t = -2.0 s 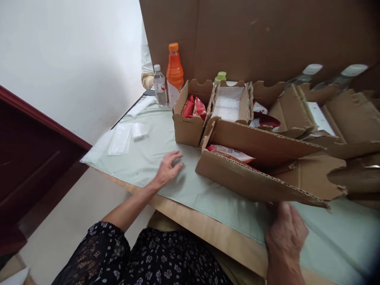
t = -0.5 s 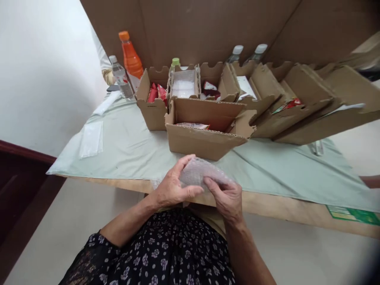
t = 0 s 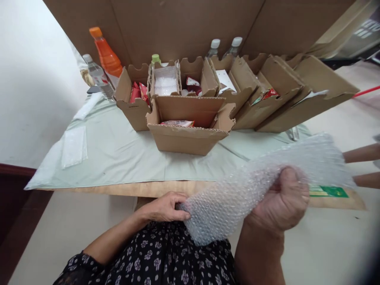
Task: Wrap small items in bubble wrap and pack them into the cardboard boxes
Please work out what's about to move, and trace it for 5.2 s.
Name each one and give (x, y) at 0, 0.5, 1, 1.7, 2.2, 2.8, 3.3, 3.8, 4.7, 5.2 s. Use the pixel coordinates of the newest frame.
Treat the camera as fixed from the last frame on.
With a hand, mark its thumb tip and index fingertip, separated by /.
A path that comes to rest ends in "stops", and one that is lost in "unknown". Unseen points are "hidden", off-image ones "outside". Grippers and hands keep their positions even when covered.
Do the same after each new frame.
bubble wrap sheet: (252, 186) (198, 167) (189, 169) (187, 168) (187, 168) (187, 168) (187, 167) (185, 167) (188, 167) (184, 167)
open cardboard box with snack packets: (189, 127) (189, 127) (189, 127) (189, 127) (195, 127) (204, 123) stops
left hand: (190, 215)/(186, 214) (149, 164)/(147, 161) (171, 174)/(174, 165) (155, 159)/(153, 144) (174, 153)/(168, 133) (173, 158)/(158, 139) (157, 170)/(155, 159) (163, 179)/(165, 170) (166, 178)/(168, 171) (161, 173)/(167, 171)
right hand: (286, 168)/(285, 158) (239, 170)/(242, 173) (214, 173)/(217, 162) (219, 169)/(223, 158) (210, 146)/(215, 142) (218, 156)/(229, 144) (223, 172)/(223, 165) (225, 175)/(221, 172) (228, 168)/(225, 170) (224, 174)/(221, 177)

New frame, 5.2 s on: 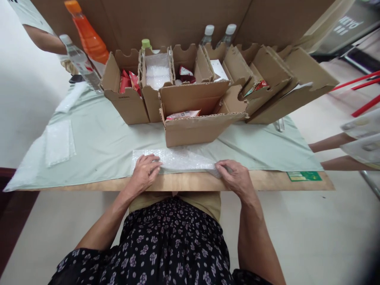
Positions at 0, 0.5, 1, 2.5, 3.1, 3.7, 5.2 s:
bubble wrap sheet: (179, 160) (176, 161) (172, 162) (179, 166) (179, 163) stops
left hand: (157, 167)/(163, 165) (157, 166)/(160, 168) (158, 163)/(158, 168) (137, 150)/(137, 147) (132, 153)/(120, 139) (147, 176)/(148, 169) (139, 172)/(144, 169)
right hand: (217, 164)/(215, 167) (195, 170)/(193, 168) (178, 162)/(175, 162) (226, 153)/(221, 156) (234, 159)/(236, 152) (217, 179)/(217, 170) (230, 179)/(226, 175)

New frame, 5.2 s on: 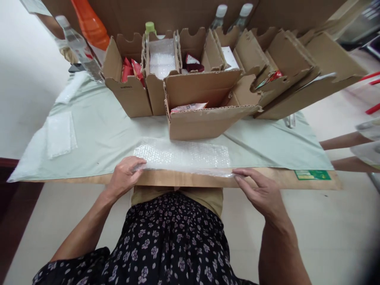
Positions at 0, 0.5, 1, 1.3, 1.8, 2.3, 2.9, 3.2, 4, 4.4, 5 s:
bubble wrap sheet: (183, 158) (184, 155) (182, 154) (183, 155) (185, 158) (161, 159) (153, 161) (151, 157) (149, 143) (149, 144) (148, 146)
left hand: (141, 166)/(147, 164) (142, 157)/(142, 155) (139, 149)/(141, 149) (139, 150)/(137, 144) (140, 150)/(138, 152) (136, 123)/(140, 119) (143, 153)/(149, 150) (143, 167)/(150, 165) (142, 160)/(137, 145) (140, 160)/(140, 150) (140, 163)/(142, 155)
right hand: (236, 176)/(232, 172) (229, 160)/(227, 159) (223, 155)/(222, 153) (225, 156)/(228, 150) (224, 158)/(228, 156) (178, 190)/(178, 170) (168, 193)/(166, 180) (163, 206)/(157, 192) (154, 160)/(162, 142) (155, 171)/(152, 156) (158, 161)/(155, 157)

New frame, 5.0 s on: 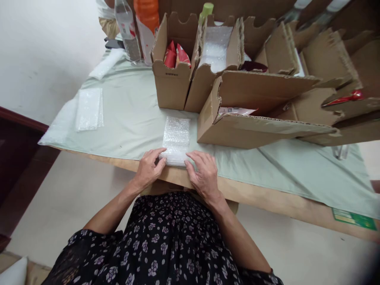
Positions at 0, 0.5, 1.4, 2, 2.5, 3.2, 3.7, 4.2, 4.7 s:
bubble wrap sheet: (176, 142) (177, 146) (179, 151) (175, 154) (197, 169) outside (273, 110) (263, 115) (265, 113)
open cardboard box with snack packets: (258, 112) (258, 112) (258, 112) (258, 112) (258, 112) (262, 116) (261, 121) (259, 121) (246, 122)
left hand: (164, 158)/(167, 150) (168, 163)/(170, 158) (169, 154)/(170, 150) (175, 157)/(175, 150) (193, 176)/(198, 155) (221, 126)/(242, 101) (222, 129)/(241, 124) (221, 129)/(241, 121) (216, 139)/(210, 113)
right hand: (185, 161)/(182, 156) (181, 163)/(176, 160) (186, 161)/(183, 154) (181, 164)/(178, 161) (195, 176)/(196, 160) outside (282, 107)/(280, 112) (258, 107)/(272, 112) (276, 145)/(282, 136)

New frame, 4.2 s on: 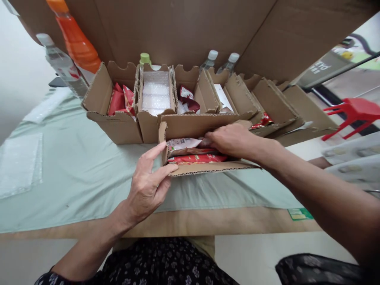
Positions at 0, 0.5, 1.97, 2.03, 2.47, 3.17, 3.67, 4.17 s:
bubble wrap sheet: (206, 142) (207, 140) (183, 159) (183, 159) (146, 161) (104, 157) (92, 131) hidden
open cardboard box with snack packets: (205, 147) (200, 145) (168, 162) (170, 163) (127, 168) (84, 150) (76, 121) (83, 109)
left hand: (166, 172)/(180, 164) (171, 174)/(161, 148) (144, 199)/(133, 178) (144, 199)/(134, 179) (102, 205)/(90, 189) (82, 188)/(78, 180) (81, 155)/(77, 146) (88, 143)/(88, 139)
right hand: (201, 135)/(212, 138) (222, 169)/(225, 158) (189, 201)/(192, 188) (188, 200)/(192, 189) (156, 205)/(159, 182) (128, 194)/(118, 181) (127, 186)/(118, 169) (128, 181)/(119, 176)

